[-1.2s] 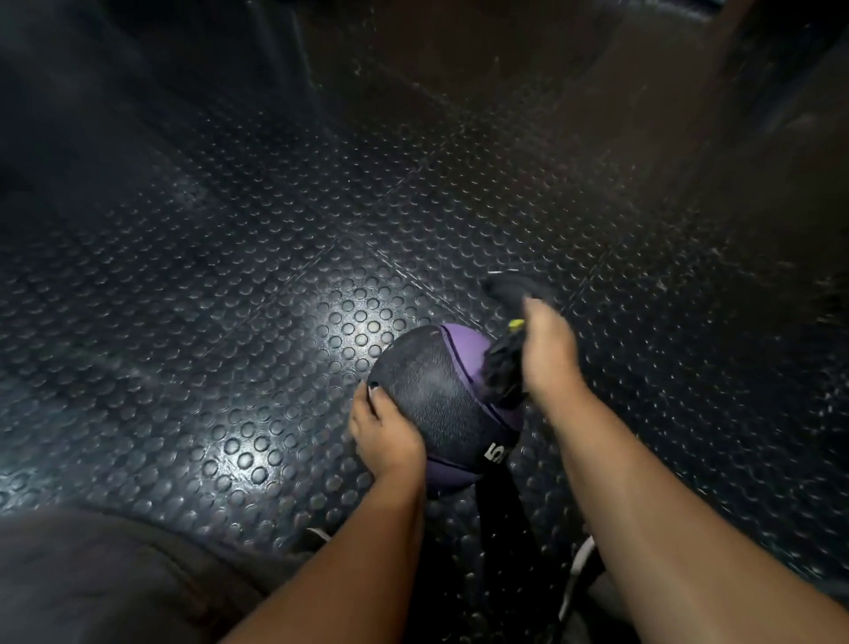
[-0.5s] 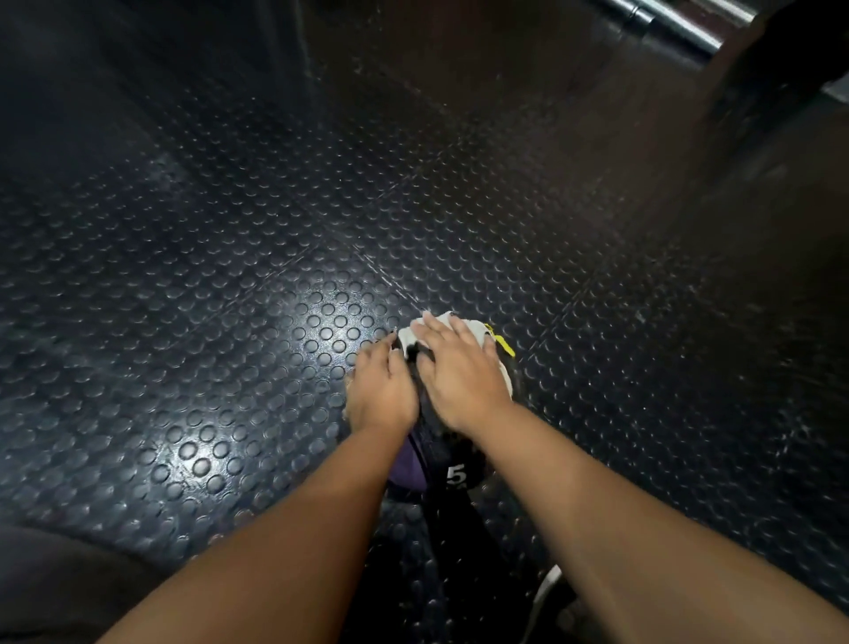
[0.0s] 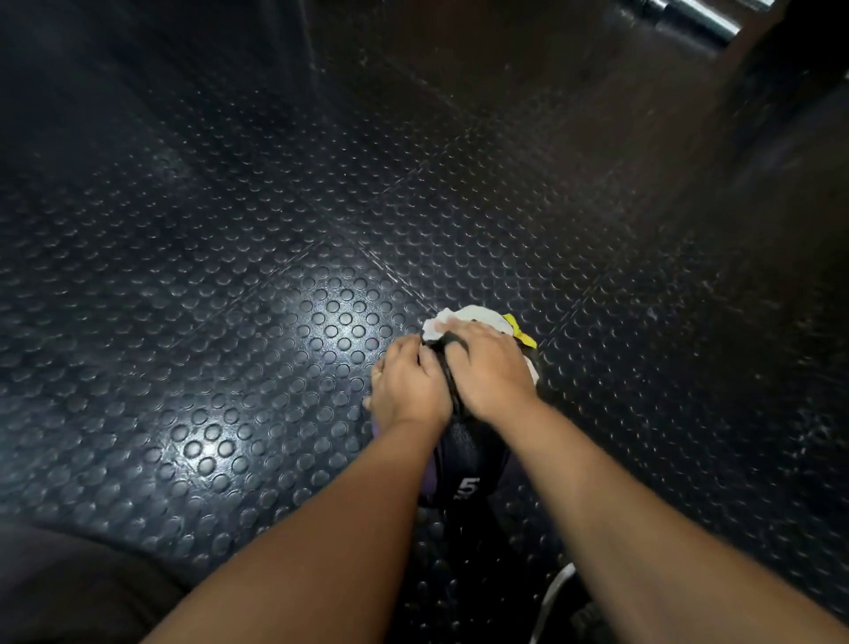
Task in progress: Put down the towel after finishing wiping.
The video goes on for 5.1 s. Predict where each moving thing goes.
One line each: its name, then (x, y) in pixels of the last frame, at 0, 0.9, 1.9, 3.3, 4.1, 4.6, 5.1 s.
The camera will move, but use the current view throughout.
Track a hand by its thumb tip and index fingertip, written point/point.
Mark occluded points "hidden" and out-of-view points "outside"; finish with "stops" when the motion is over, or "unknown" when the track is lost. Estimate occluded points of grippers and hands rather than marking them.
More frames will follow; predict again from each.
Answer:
black and purple 5 kg medicine ball: (450, 422) (461, 408) (468, 375) (461, 372) (458, 370) (454, 357) (454, 357)
black, white and yellow towel: (480, 341) (541, 407) (522, 341) (533, 361) (642, 350) (783, 337) outside
left hand: (417, 346)/(419, 335) (425, 322)/(435, 315) (422, 318)/(412, 306) (439, 324)/(433, 298) (463, 339)/(474, 304) (636, 238)/(579, 268) (817, 315)/(827, 269)
right hand: (454, 340)/(437, 328) (532, 370)/(521, 388) (525, 298)/(512, 316) (551, 337)/(529, 342) (688, 336)/(639, 326) outside/(787, 289) outside

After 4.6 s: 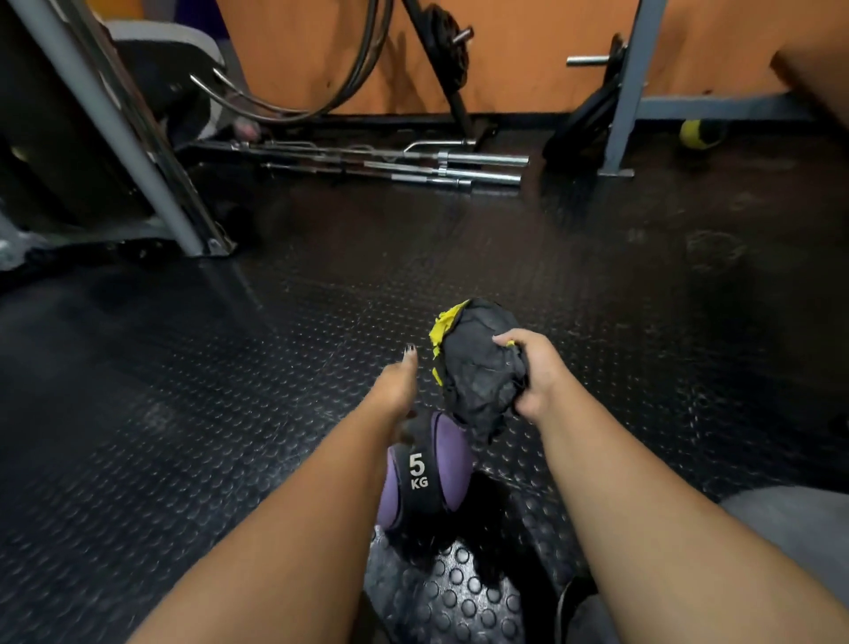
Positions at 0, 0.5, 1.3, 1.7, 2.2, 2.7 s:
black, white and yellow towel: (478, 365) (558, 361) (720, 399) (827, 389) outside outside
left hand: (413, 347)/(412, 370) (513, 346)/(507, 323) (672, 382)/(674, 352) (685, 421)/(695, 400) (648, 421)/(660, 407) (638, 418)/(647, 406)
right hand: (491, 343)/(467, 345) (566, 349)/(572, 341) (750, 391)/(759, 384) outside outside outside

